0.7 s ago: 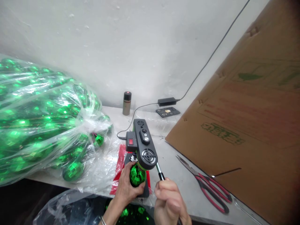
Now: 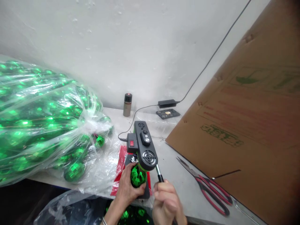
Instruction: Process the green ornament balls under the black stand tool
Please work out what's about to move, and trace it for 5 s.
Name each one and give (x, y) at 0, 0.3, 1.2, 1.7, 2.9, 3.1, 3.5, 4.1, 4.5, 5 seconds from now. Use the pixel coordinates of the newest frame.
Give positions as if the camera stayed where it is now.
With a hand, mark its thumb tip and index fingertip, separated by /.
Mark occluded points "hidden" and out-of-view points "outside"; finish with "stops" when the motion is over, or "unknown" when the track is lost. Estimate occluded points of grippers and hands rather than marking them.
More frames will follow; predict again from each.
green faceted ornament ball: (99, 141) (99, 141) (99, 141) (103, 138) (135, 178) (136, 176) stops
black lever handle of the stand tool: (167, 199) (160, 199) (164, 194) (167, 190) (171, 196) (171, 196) (172, 198) stops
left hand: (141, 184)/(135, 165) (141, 184)/(135, 165) (111, 157)/(109, 150) (109, 139)/(101, 133) (135, 188)/(128, 167) (136, 184)/(131, 165) (139, 184)/(133, 164) stops
right hand: (169, 202)/(152, 201) (161, 201)/(148, 200) unknown

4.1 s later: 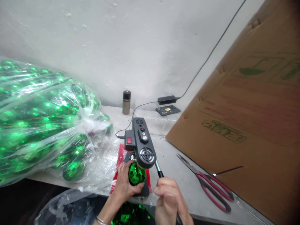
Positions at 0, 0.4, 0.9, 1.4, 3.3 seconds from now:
black lever handle of the stand tool: (169, 197) (170, 197) (169, 198) (168, 198) (170, 188)
clear plastic bag of green ornaments: (47, 121) (47, 121) (47, 121) (47, 121) (7, 124)
left hand: (138, 182)/(134, 162) (139, 181)/(134, 162) (140, 182)/(134, 162) (140, 181)/(134, 161) (13, 134)/outside
right hand: (168, 190)/(152, 193) (169, 194)/(153, 197) (169, 193)/(153, 196) (167, 197)/(151, 199) unknown

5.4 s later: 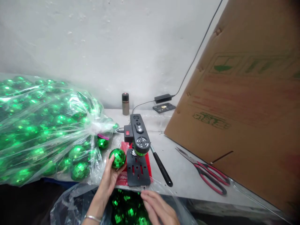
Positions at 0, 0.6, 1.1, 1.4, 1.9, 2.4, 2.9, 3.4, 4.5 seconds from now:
green faceted ornament ball: (117, 159) (133, 165) (139, 168) (139, 169) (141, 170) (141, 169) (141, 170) (140, 169) hidden
black lever handle of the stand tool: (163, 169) (163, 169) (163, 169) (163, 169) (162, 172) (163, 175) (163, 177) (162, 177) (162, 168)
left hand: (114, 153)/(115, 152) (136, 168)/(126, 157) (143, 173)/(133, 159) (143, 173)/(134, 159) (144, 175)/(136, 160) (143, 174)/(136, 160) (143, 174)/(136, 159) (143, 173)/(136, 159) (111, 155)/(111, 146)
right hand: (149, 200)/(141, 195) (158, 197)/(149, 190) (169, 186)/(166, 172) (153, 178)/(154, 158) (159, 169)/(149, 175) (164, 173)/(153, 182) (162, 173)/(153, 182) (161, 174)/(153, 183) (159, 159)/(155, 177)

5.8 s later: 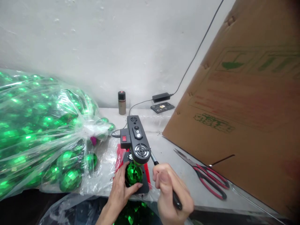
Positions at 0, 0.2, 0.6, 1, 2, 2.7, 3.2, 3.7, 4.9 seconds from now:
green faceted ornament ball: (134, 174) (134, 176) (130, 172) (124, 168) (133, 171) (136, 173) stops
black lever handle of the stand tool: (167, 186) (167, 187) (167, 186) (168, 187) (168, 187) (164, 189) (164, 189) (164, 190) (159, 191)
left hand: (136, 182)/(128, 163) (136, 185)/(128, 165) (133, 177)/(125, 161) (122, 164)/(123, 160) (136, 174)/(129, 159) (140, 178)/(133, 162) (140, 178)/(132, 162) (139, 177)/(133, 162) (139, 175)/(133, 161)
right hand: (158, 171)/(152, 187) (159, 172)/(153, 189) (160, 173)/(155, 192) (160, 173)/(155, 193) (160, 174)/(154, 191) (160, 183)/(153, 197) (162, 185)/(153, 196) (163, 186)/(152, 197) (158, 191)/(148, 197)

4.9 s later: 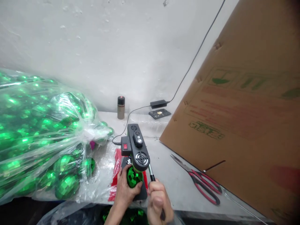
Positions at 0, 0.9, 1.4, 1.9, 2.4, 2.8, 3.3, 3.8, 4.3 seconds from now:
green faceted ornament ball: (110, 133) (110, 133) (108, 134) (113, 157) (122, 178) (129, 178) (128, 175) (124, 175) (130, 176)
black lever handle of the stand tool: (157, 197) hidden hidden (164, 192) (167, 188) (166, 190) stops
left hand: (137, 181)/(131, 167) (109, 157)/(108, 153) (114, 137)/(108, 132) (116, 157)/(108, 148) (121, 176)/(117, 167) (132, 183)/(124, 166) (132, 180)/(125, 163) (120, 169)/(120, 165) (131, 182)/(125, 165)

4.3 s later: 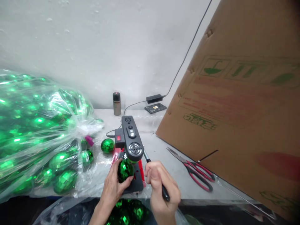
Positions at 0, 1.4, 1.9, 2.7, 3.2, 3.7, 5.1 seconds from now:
green faceted ornament ball: (126, 170) (123, 169) (127, 170) (130, 173) (122, 183) (120, 191) (114, 172)
left hand: (128, 176)/(122, 160) (123, 169)/(119, 159) (129, 175)/(123, 159) (132, 179)/(126, 163) (125, 185)/(119, 170) (109, 182)/(120, 176) (110, 168)/(114, 165)

